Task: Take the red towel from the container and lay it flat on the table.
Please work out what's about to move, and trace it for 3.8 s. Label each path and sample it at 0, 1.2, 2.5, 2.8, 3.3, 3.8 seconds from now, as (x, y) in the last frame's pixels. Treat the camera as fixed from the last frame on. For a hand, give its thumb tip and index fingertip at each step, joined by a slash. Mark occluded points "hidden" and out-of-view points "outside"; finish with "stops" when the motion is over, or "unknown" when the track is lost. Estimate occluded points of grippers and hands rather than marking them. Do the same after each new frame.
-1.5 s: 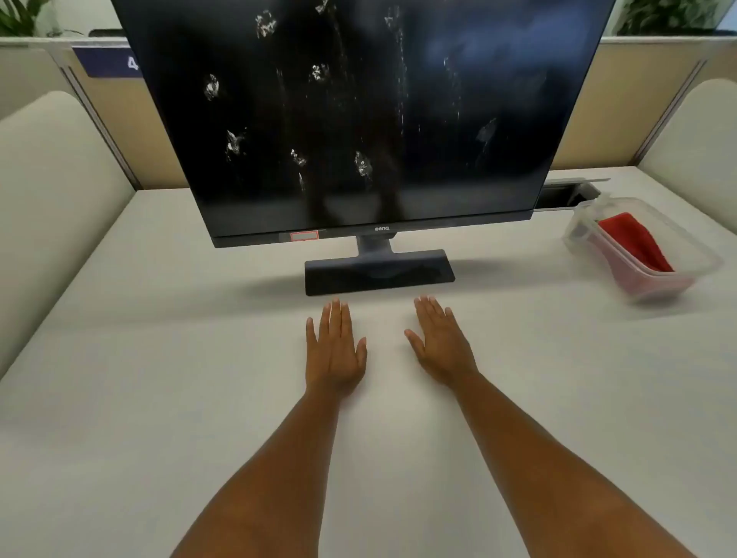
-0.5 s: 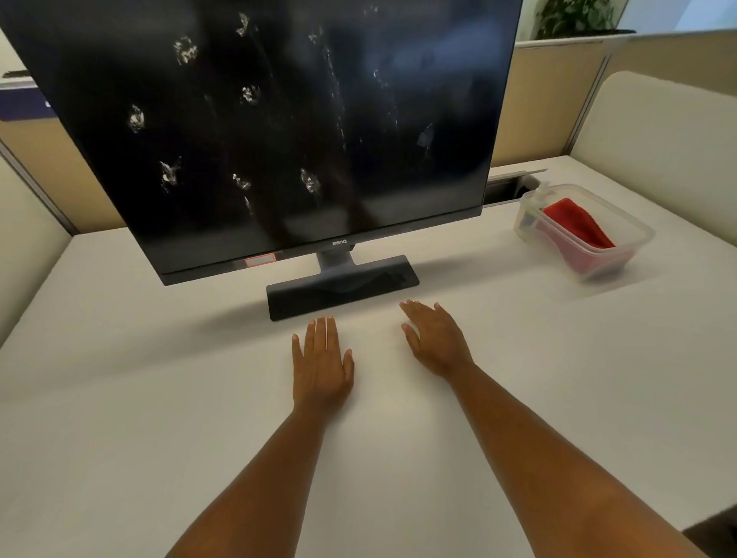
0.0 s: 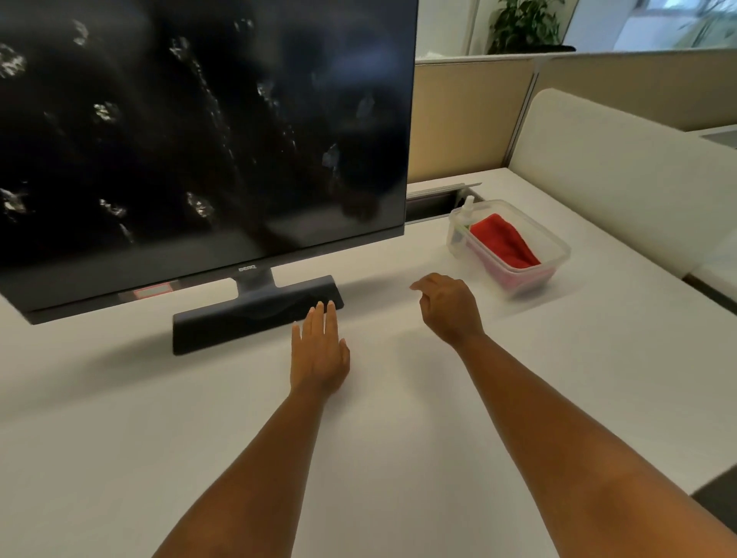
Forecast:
red towel: (504, 244) (496, 239) (489, 236) (408, 281) (298, 304) (287, 321)
left hand: (344, 331)/(329, 296) (396, 318)/(377, 291) (497, 276)/(463, 220) (444, 291)/(395, 243) (292, 280)/(296, 277) (271, 311)/(273, 299)
right hand: (432, 288)/(418, 283) (498, 259)/(504, 252) (491, 209)/(494, 207) (393, 246)/(401, 247) (285, 306)/(279, 293) (285, 293)/(283, 297)

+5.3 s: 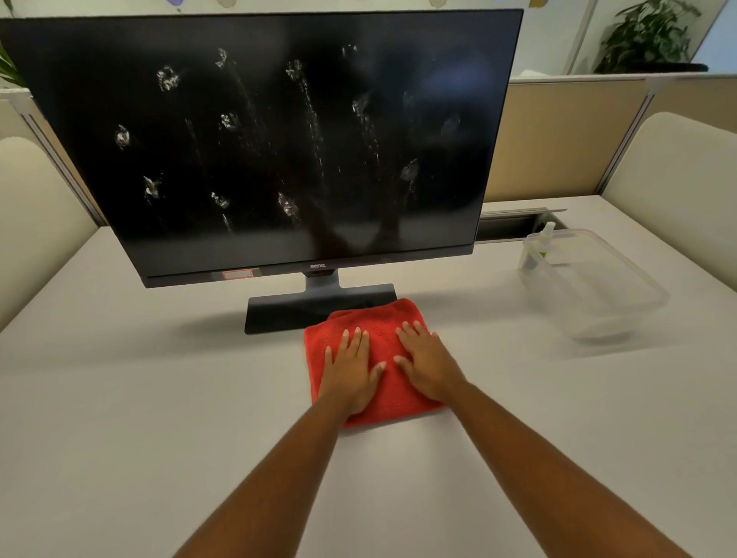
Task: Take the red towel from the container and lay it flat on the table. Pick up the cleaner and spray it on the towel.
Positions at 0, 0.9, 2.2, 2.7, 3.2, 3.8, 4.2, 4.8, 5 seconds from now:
small white spray bottle: (538, 249) (538, 249) (566, 232) (524, 252) (439, 276) (410, 282) (407, 309) (385, 342) (370, 339)
left hand: (380, 359)/(365, 330) (389, 343)/(368, 311) (398, 343)/(374, 310) (473, 294)/(455, 266) (446, 309)/(448, 292) (358, 330)/(355, 315) (334, 377)/(312, 338) (342, 387)/(317, 339) (344, 390)/(316, 338)
right hand: (396, 354)/(397, 326) (491, 287)/(490, 274) (585, 217)/(588, 209) (549, 219)/(546, 190) (444, 245)/(444, 221) (395, 273)/(405, 245) (382, 298)/(392, 276) (371, 340)/(358, 305) (370, 339)/(351, 313)

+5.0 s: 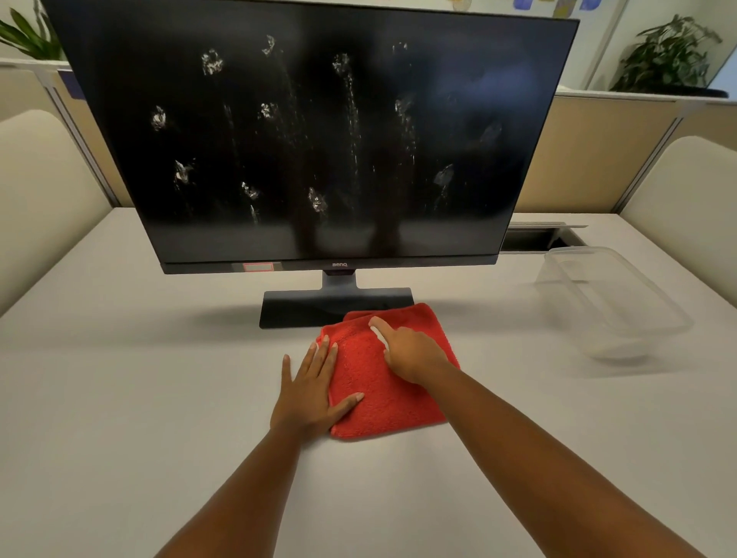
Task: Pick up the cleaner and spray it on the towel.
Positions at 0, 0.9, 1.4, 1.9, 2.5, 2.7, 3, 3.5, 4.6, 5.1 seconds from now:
small white spray bottle: (387, 343) (434, 333) (407, 355) (404, 375) (457, 385) (460, 378) (457, 372) (462, 370) (427, 350) (406, 328)
left hand: (363, 394)/(334, 338) (363, 396)/(334, 339) (365, 399)/(336, 340) (369, 414)/(345, 343) stops
right hand: (388, 343)/(370, 315) (431, 333)/(422, 303) (400, 358)/(391, 326) (396, 379)/(386, 350) (446, 386)/(439, 360) (449, 389)/(439, 341) (439, 379)/(437, 324) (446, 362)/(423, 325) (423, 353)/(411, 316) (406, 332)/(396, 297)

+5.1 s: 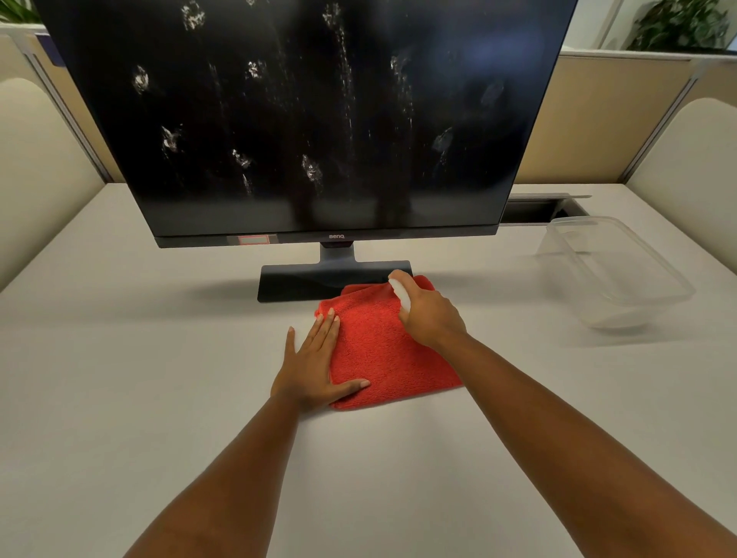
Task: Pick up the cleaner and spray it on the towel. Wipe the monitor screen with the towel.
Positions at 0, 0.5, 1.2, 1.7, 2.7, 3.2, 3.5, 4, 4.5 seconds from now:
red towel: (390, 343) (390, 343) (390, 343) (390, 343) (390, 343) (390, 343) (390, 343) (391, 345) (392, 325)
small white spray bottle: (404, 299) (440, 301) (463, 313) (512, 286) (509, 264) stops
left hand: (369, 381)/(338, 312) (368, 380)/(337, 311) (367, 376)/(336, 312) (357, 363)/(330, 311) (361, 359)/(333, 310) (360, 361)/(333, 311) (360, 360)/(333, 311) (357, 361)/(330, 311) (327, 342)/(308, 305)
right hand: (404, 303)/(394, 269) (439, 301)/(430, 271) (449, 314)/(458, 274) (498, 284)/(513, 263) (507, 264)/(522, 243) (503, 259)/(522, 242) (507, 269)/(529, 247) (414, 317)/(430, 317) (400, 296)/(399, 297)

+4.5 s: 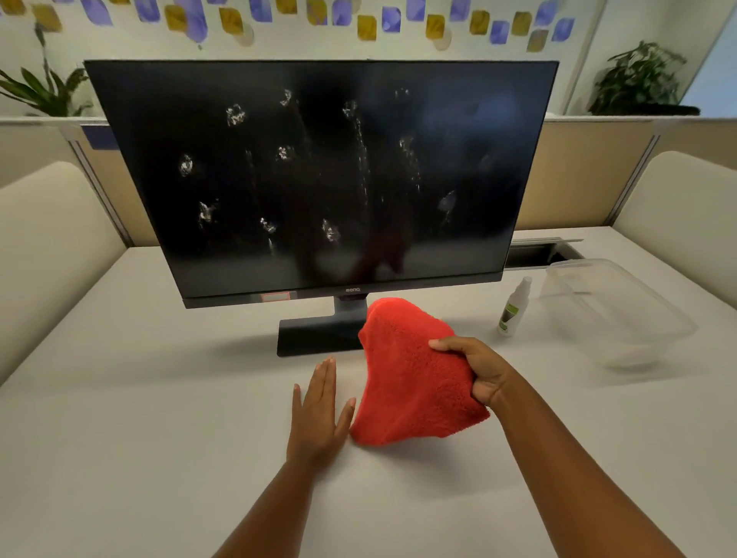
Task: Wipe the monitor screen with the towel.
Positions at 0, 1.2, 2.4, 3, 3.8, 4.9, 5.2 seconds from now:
red towel: (415, 374) (314, 162) (249, 145) (228, 143) (246, 267) (309, 144) (337, 141)
left hand: (349, 394)/(330, 357) (167, 90)/(146, 30) (140, 66)/(159, 55) (96, 25)/(143, 81) (111, 45)/(145, 79) (164, 78)/(153, 41) (251, 80)/(247, 39)
right hand: (422, 346)/(418, 346) (264, 134)/(306, 100) (178, 132)/(186, 68) (151, 135)/(153, 72) (205, 292)/(174, 256) (252, 137)/(257, 73) (284, 131)/(287, 70)

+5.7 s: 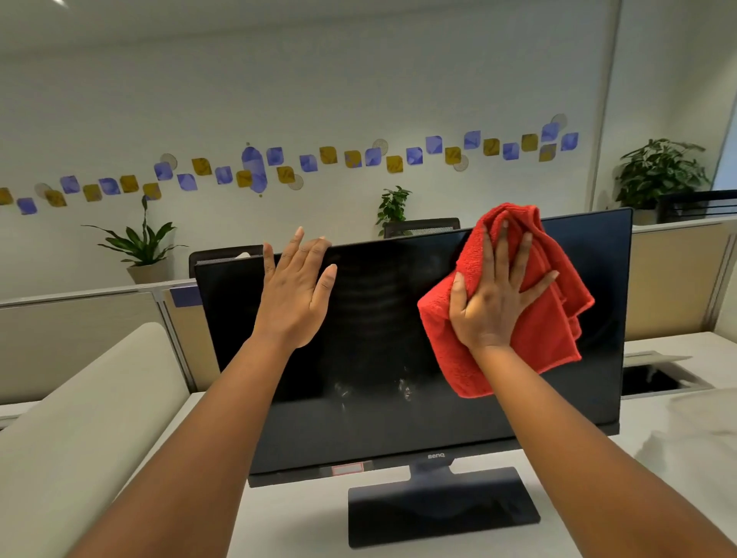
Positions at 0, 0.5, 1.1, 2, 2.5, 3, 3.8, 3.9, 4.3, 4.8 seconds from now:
red towel: (507, 303) (421, 337) (467, 303) (497, 312) (549, 303) (554, 326) (576, 323) (587, 310) (588, 294) (570, 402)
left hand: (328, 263)/(324, 233) (326, 261)/(325, 239) (324, 261)/(322, 240) (435, 256)/(423, 220) (440, 254)/(427, 222) (439, 253)/(427, 221) (436, 258)/(427, 221) (437, 258)/(428, 221) (434, 260)/(429, 223) (431, 261)/(425, 224)
right hand: (454, 269)/(487, 226) (360, 340)/(354, 289) (406, 280)/(433, 231) (438, 291)/(457, 242) (500, 272)/(538, 226) (510, 297)/(542, 249) (535, 283)/(575, 242) (559, 262)/(604, 230) (572, 242)/(621, 215) (563, 348)/(609, 337)

